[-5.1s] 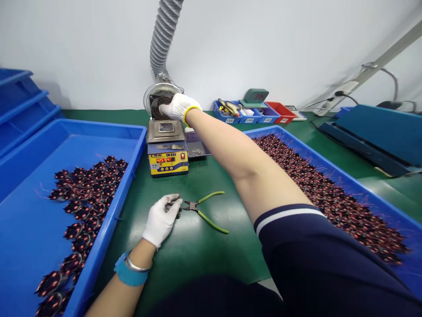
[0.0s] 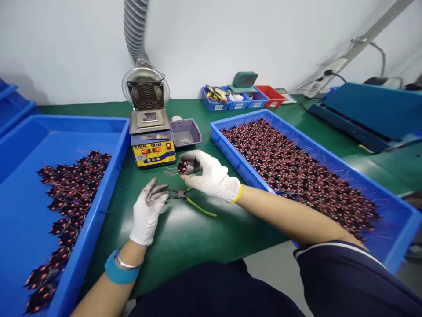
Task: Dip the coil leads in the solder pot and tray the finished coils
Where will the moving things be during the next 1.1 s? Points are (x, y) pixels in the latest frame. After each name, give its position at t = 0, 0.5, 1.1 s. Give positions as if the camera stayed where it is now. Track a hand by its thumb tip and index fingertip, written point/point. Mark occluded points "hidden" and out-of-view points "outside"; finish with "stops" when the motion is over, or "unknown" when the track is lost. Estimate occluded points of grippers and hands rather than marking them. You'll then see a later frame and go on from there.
black coil with copper windings: (185, 166) (154, 197) (160, 187)
left hand: (165, 193)/(155, 178) (132, 186)/(132, 188) (119, 189)/(121, 188)
right hand: (184, 176)/(180, 157) (157, 204)/(148, 188) (162, 195)/(155, 178)

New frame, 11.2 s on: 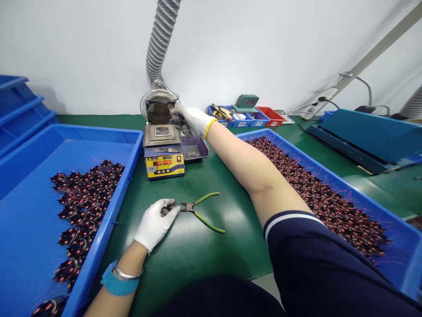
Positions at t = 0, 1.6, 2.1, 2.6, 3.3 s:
black coil with copper windings: (176, 115) (301, 224) hidden hidden hidden
right hand: (171, 103)/(173, 116) (298, 228)/(292, 219) unknown

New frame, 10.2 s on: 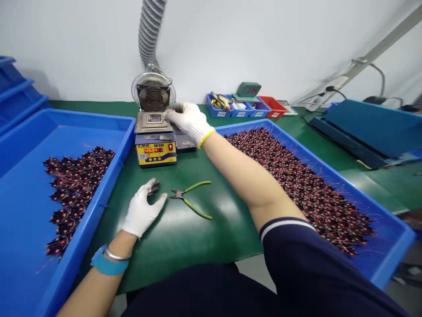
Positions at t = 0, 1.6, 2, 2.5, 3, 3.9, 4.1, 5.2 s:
black coil with copper windings: (174, 112) (164, 93) (160, 101) (166, 93) (188, 109) (170, 183) (171, 207) (167, 211)
left hand: (164, 194)/(155, 177) (160, 191)/(156, 179) (160, 191)/(156, 180) (160, 191)/(156, 180) (160, 190)/(155, 179) (144, 193)/(142, 182) (154, 206)/(158, 191) (176, 210)/(177, 202)
right hand: (165, 111)/(167, 112) (155, 95)/(163, 101) (157, 104)/(160, 104) (158, 93)/(166, 99) (177, 94)/(187, 106) (166, 188)/(166, 169) (168, 217)/(172, 200) (176, 218)/(177, 193)

